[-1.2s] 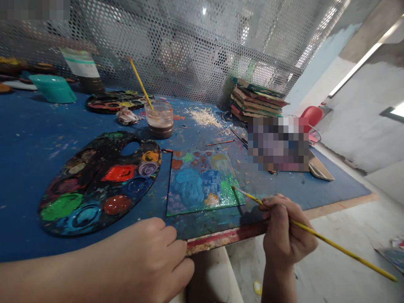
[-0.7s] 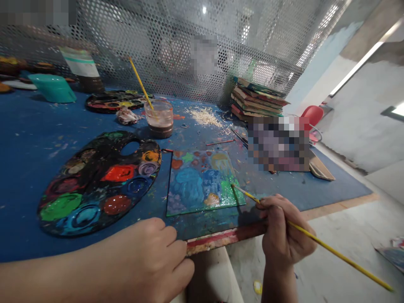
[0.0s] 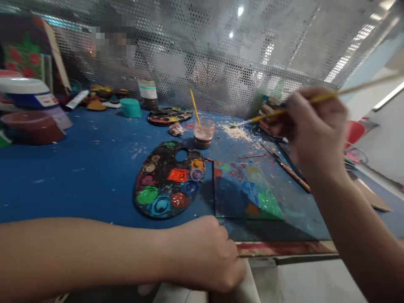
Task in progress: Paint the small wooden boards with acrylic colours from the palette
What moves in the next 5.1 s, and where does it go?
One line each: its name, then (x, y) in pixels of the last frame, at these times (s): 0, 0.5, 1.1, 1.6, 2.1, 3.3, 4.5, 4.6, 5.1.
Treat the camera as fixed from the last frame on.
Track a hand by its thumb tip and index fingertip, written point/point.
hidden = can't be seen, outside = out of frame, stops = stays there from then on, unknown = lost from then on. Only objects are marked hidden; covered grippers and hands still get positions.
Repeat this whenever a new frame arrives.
yellow paintbrush: (312, 100) (208, 110) (210, 112) (206, 92) (202, 107) (257, 132) (258, 132) (259, 131) (234, 101)
left hand: (227, 263)/(221, 268) (232, 276)/(227, 278) (231, 273)/(227, 276) (231, 275)/(227, 276) (226, 275)/(225, 275) unknown
right hand: (290, 95)/(286, 102) (207, 96)/(209, 105) (206, 99)/(209, 109) (196, 77)/(202, 89) (190, 88)/(198, 99) (258, 142)/(247, 136) (258, 155)/(251, 140) (255, 156)/(252, 139) (247, 107)/(238, 100)

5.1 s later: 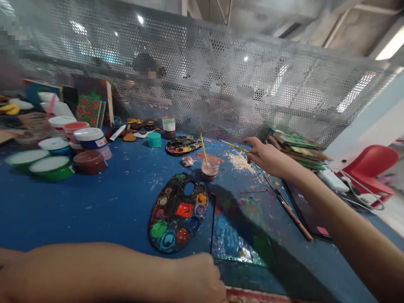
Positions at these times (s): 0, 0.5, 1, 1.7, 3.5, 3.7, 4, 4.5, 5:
yellow paintbrush: (239, 148) (224, 161) stops
slim metal craft knife: hidden hidden (282, 194) (283, 195) (311, 283) (312, 282) outside outside outside
left hand: outside outside (228, 301)/outside (230, 266)/(235, 273) (219, 279)/(224, 265) (241, 293)/(253, 288) (258, 290)/(269, 283) (226, 271)/(236, 263) (215, 267)/(218, 248)
right hand: (249, 155)/(242, 146) (260, 149)/(260, 140) (297, 212)/(296, 211) (292, 210)/(292, 211) (312, 298)/(294, 290) outside/(306, 291) outside outside outside

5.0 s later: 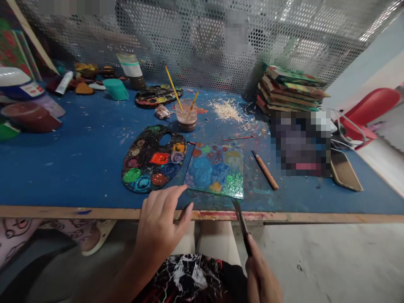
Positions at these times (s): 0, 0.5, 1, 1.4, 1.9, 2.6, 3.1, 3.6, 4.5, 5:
small painted wooden board: (215, 169) (215, 169) (215, 169) (215, 169) (215, 169) (215, 169) (215, 169) (215, 169) (215, 169) (227, 178)
slim metal craft knife: (244, 232) (271, 236) (246, 213) (220, 163) (220, 161) (225, 169) (230, 171) (229, 173) (243, 168) (285, 196)
left hand: (187, 203)/(186, 188) (190, 213)/(193, 202) (199, 221)/(204, 217) (203, 214)/(199, 220) (205, 211)/(196, 221) (208, 211)/(197, 221) (207, 211)/(197, 220) (206, 210)/(198, 220) (209, 211)/(199, 219) (203, 223)/(206, 211)
right hand: (251, 261)/(243, 236) (269, 264)/(278, 241) (254, 231)/(248, 219) (223, 167)/(218, 164) (222, 162)/(218, 163) (225, 170)/(222, 173) (232, 174)/(228, 174) (230, 173)/(228, 175) (247, 174)/(245, 167) (283, 203)/(284, 218)

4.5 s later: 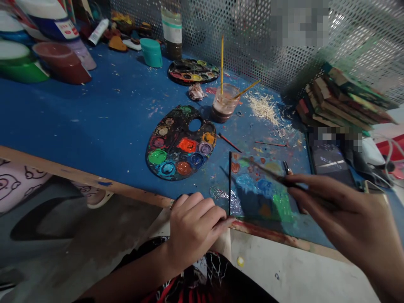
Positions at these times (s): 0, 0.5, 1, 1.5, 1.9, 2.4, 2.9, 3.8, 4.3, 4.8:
small painted wooden board: (259, 187) (260, 186) (298, 185) (281, 136) (275, 133) (300, 133) (323, 169) (251, 167) (200, 172) (196, 174)
slim metal craft knife: (287, 182) (319, 223) outside (380, 105) (359, 112) (403, 83) hidden (183, 275) (204, 283) (215, 240)
left hand: (231, 215)/(220, 220) (222, 225)/(229, 214) (234, 205)/(257, 186) (253, 102)/(256, 102) (247, 104)/(250, 97) (276, 154)/(253, 118) (255, 252)/(264, 231) (265, 101)/(259, 111) (189, 106)/(202, 104) (180, 111)/(198, 112)
right hand: (295, 192)/(290, 181) (315, 231)/(309, 244) (393, 234)/(370, 241) (371, 124)/(346, 140) (357, 125)/(333, 138) (399, 105)/(365, 129) unknown

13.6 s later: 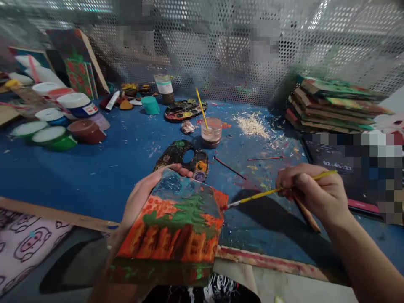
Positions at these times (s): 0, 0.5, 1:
yellow paintbrush: (281, 189) (278, 192) (280, 198)
right hand: (293, 176)/(282, 191) (288, 184)/(278, 195) (287, 191)/(280, 200)

